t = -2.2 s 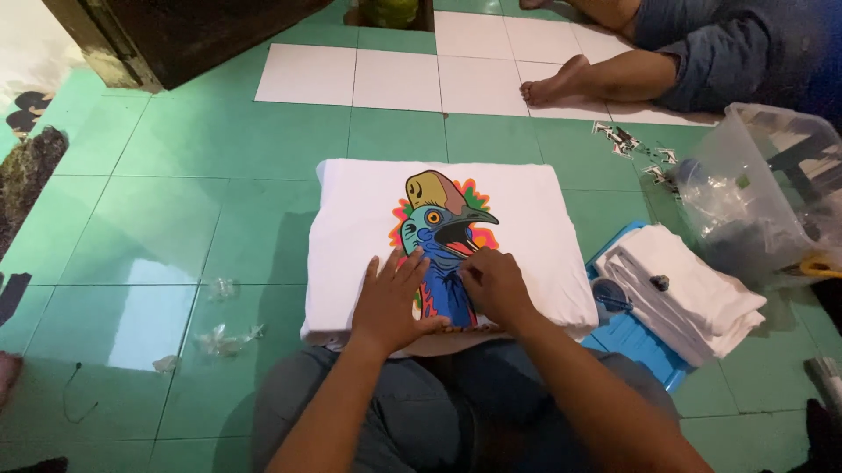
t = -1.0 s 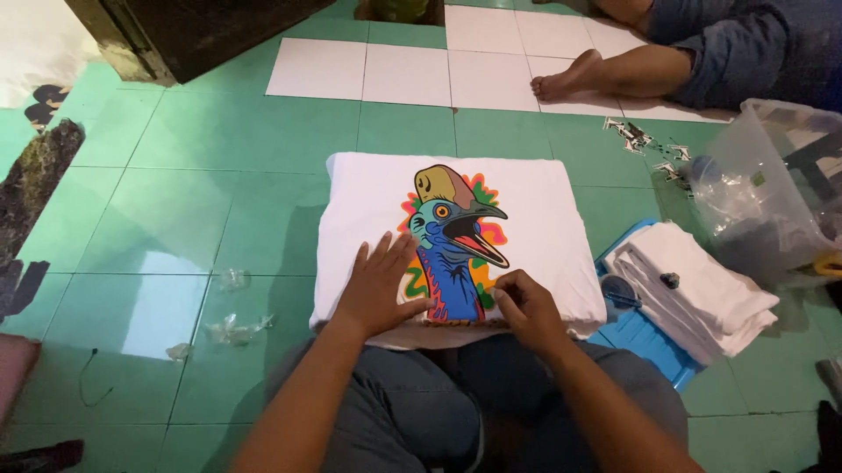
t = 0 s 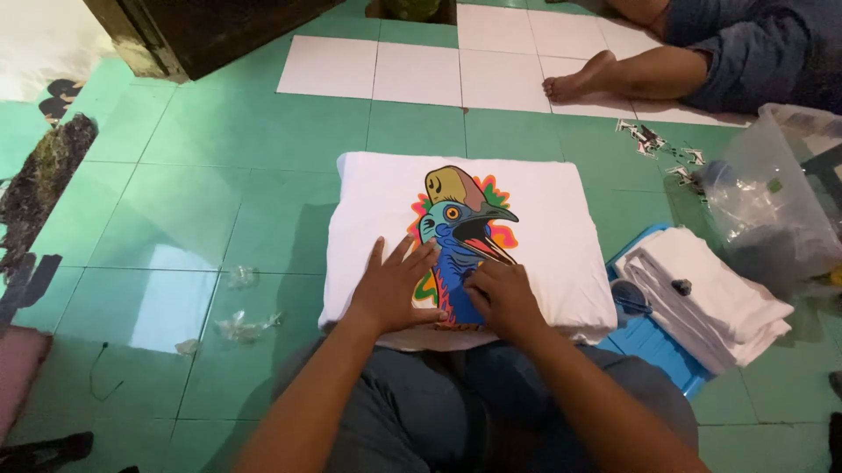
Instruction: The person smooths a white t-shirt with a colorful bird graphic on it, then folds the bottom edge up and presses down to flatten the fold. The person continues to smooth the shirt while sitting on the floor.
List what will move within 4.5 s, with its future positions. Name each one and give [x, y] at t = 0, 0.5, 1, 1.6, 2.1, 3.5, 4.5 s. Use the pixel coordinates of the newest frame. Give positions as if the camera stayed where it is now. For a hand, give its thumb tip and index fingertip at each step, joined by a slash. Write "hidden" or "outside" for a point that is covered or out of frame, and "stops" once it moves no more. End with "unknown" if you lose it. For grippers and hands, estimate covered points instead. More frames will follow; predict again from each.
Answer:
left hand: [451, 319]/[437, 254] [456, 309]/[439, 247] [438, 250]/[436, 220] [416, 246]/[426, 219] [442, 256]/[439, 223] [450, 311]/[439, 263] [444, 317]/[433, 257]
right hand: [466, 290]/[467, 287] [495, 269]/[493, 274] [485, 263]/[485, 266] [482, 267]/[483, 266] [480, 268]/[477, 272] [453, 289]/[459, 290] [443, 274]/[442, 272]

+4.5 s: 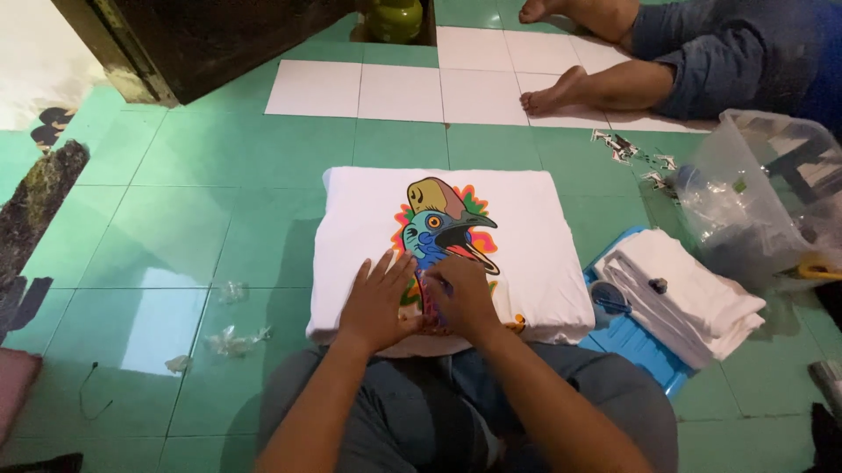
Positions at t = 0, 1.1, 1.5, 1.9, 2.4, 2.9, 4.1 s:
right hand: [426, 278]/[425, 277] [422, 312]/[419, 305] [422, 320]/[422, 315] [424, 326]/[426, 321] [430, 315]/[428, 308] [430, 304]/[425, 302] [423, 303]/[424, 299]

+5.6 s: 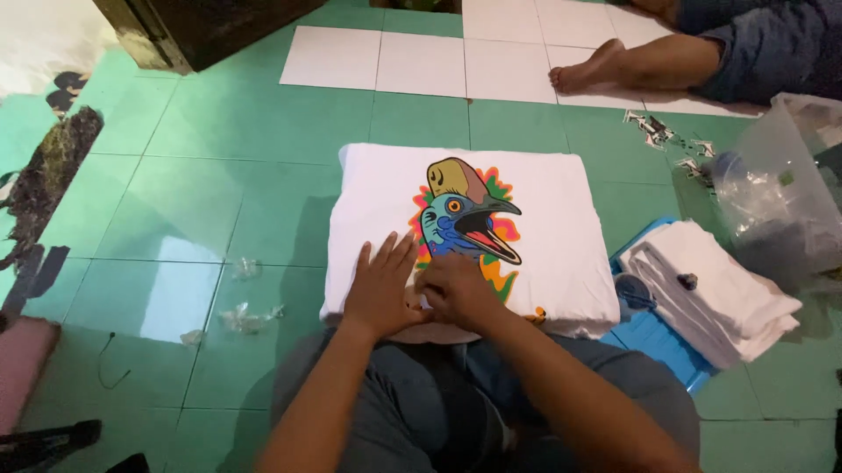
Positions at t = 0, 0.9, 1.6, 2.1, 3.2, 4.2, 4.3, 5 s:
left hand: [434, 317]/[416, 246] [442, 318]/[417, 245] [427, 301]/[411, 231] stops
right hand: [421, 287]/[427, 291] [428, 267]/[431, 268] [430, 258]/[432, 257] [439, 268]/[443, 267] [448, 297]/[446, 292] [442, 314]/[443, 290] [454, 303]/[452, 281] [440, 330]/[445, 292]

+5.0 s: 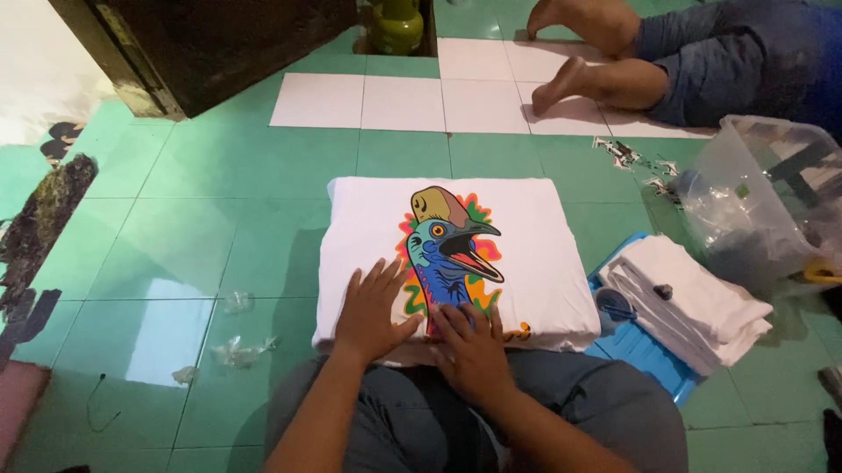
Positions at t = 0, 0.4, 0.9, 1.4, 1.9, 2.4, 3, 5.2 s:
left hand: [420, 315]/[408, 270] [420, 316]/[408, 270] [421, 316]/[409, 272] [420, 316]/[409, 271] [419, 316]/[409, 273] [420, 316]/[409, 273] [420, 315]/[410, 272] [211, 452]/[150, 458]
right hand: [430, 348]/[432, 311] [438, 355]/[437, 315] [432, 340]/[441, 302] [438, 347]/[439, 309] [438, 348]/[438, 315] [439, 343]/[449, 300] [438, 351]/[444, 309] [424, 343]/[429, 303]

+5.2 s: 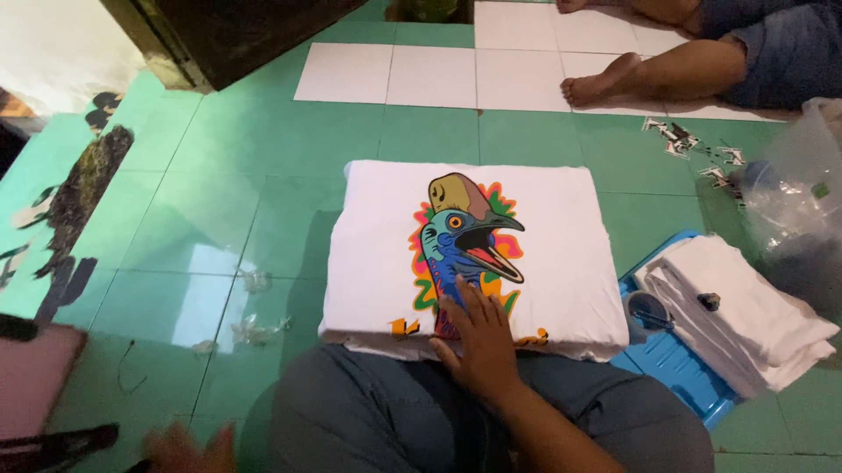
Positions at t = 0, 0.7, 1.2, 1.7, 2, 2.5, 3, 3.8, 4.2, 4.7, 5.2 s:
left hand: [226, 424]/[171, 424] [415, 296]/[402, 263] [419, 307]/[406, 274] [417, 307]/[406, 274] [417, 307]/[406, 275] [414, 308]/[404, 275] [412, 309]/[403, 277] [412, 308]/[404, 277] [411, 309]/[402, 277] [410, 303]/[402, 277] [402, 299]/[402, 275]
right hand: [432, 342]/[441, 301] [431, 336]/[441, 301] [431, 334]/[443, 294] [427, 337]/[446, 288] [431, 332]/[449, 285] [428, 332]/[446, 291] [429, 336]/[450, 289] [429, 337]/[443, 299] [433, 346]/[448, 302] [433, 342]/[442, 304] [434, 352]/[436, 312]

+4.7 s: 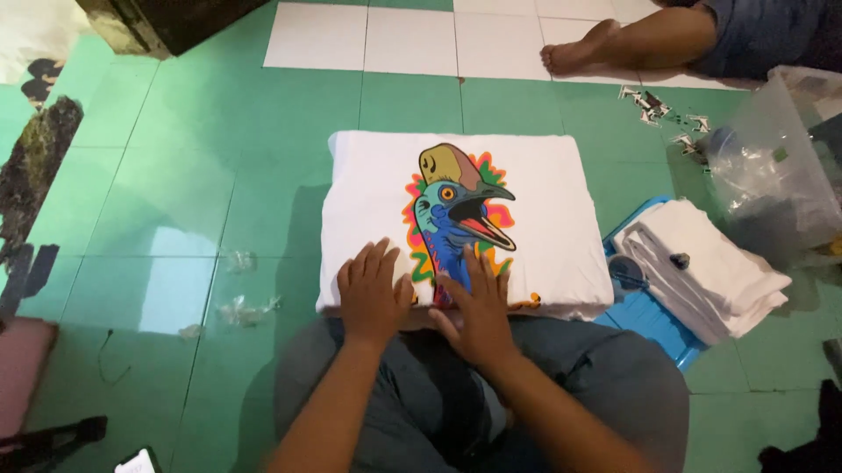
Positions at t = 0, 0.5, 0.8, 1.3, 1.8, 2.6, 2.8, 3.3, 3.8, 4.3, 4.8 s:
left hand: [406, 276]/[397, 251] [398, 272]/[397, 249] [399, 272]/[398, 249] [400, 274]/[399, 249] [329, 255]/[310, 253] [309, 251]/[312, 261] [309, 254]/[308, 258] [312, 262]/[313, 271] [306, 222]/[306, 230] [317, 202]/[311, 206] [348, 217]/[335, 198]
right hand: [430, 313]/[438, 276] [432, 322]/[433, 284] [433, 327]/[437, 290] [442, 322]/[438, 299] [627, 261]/[606, 248] [617, 256]/[610, 259] [622, 256]/[611, 258] [625, 254]/[619, 264] [632, 216]/[628, 227] [605, 216]/[606, 222] [632, 216]/[611, 204]

